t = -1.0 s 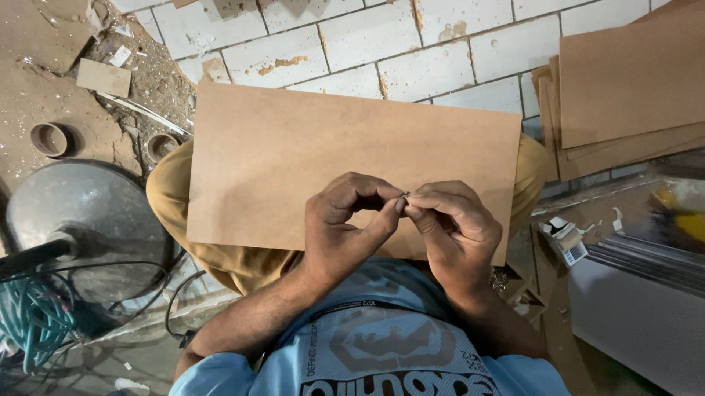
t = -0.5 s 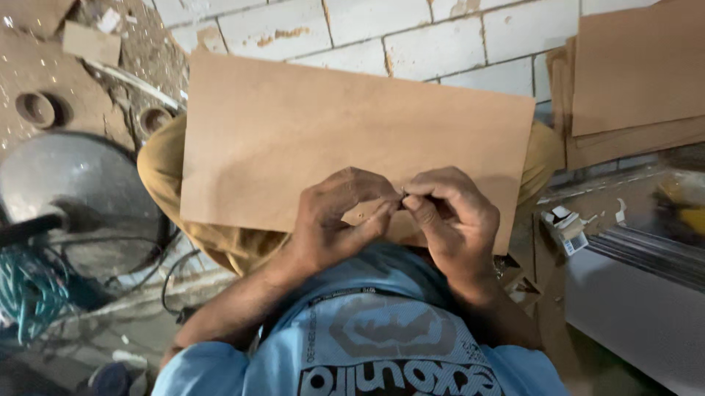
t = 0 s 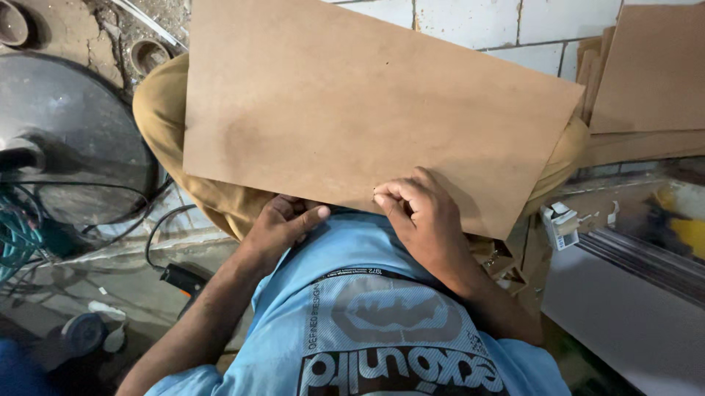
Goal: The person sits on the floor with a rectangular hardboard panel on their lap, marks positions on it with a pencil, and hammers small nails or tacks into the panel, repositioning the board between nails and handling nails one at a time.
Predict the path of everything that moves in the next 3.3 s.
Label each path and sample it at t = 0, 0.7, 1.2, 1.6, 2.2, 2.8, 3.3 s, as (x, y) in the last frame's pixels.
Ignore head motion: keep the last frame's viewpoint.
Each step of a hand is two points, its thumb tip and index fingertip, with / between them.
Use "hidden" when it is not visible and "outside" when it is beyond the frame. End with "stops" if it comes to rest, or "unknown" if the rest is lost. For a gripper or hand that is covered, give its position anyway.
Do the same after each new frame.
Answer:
rectangular hardboard panel: (369, 116) (369, 119) (354, 112) outside outside outside outside
small metal tack: (374, 191) (378, 194) hidden hidden hidden (270, 15) (318, 41)
left hand: (324, 214)/(326, 212) (325, 200)/(326, 219) (313, 157)/(326, 173) (428, 91)/(432, 59) (378, 46)/(362, 19) (269, 31)/(257, 20) (318, 52)/(292, 28)
right hand: (380, 198)/(381, 194) (382, 189)/(385, 189) (417, 183)/(418, 175) (482, 20)/(467, 47) (395, 80)/(387, 63) (459, 131)/(468, 125) (486, 91)/(498, 74)

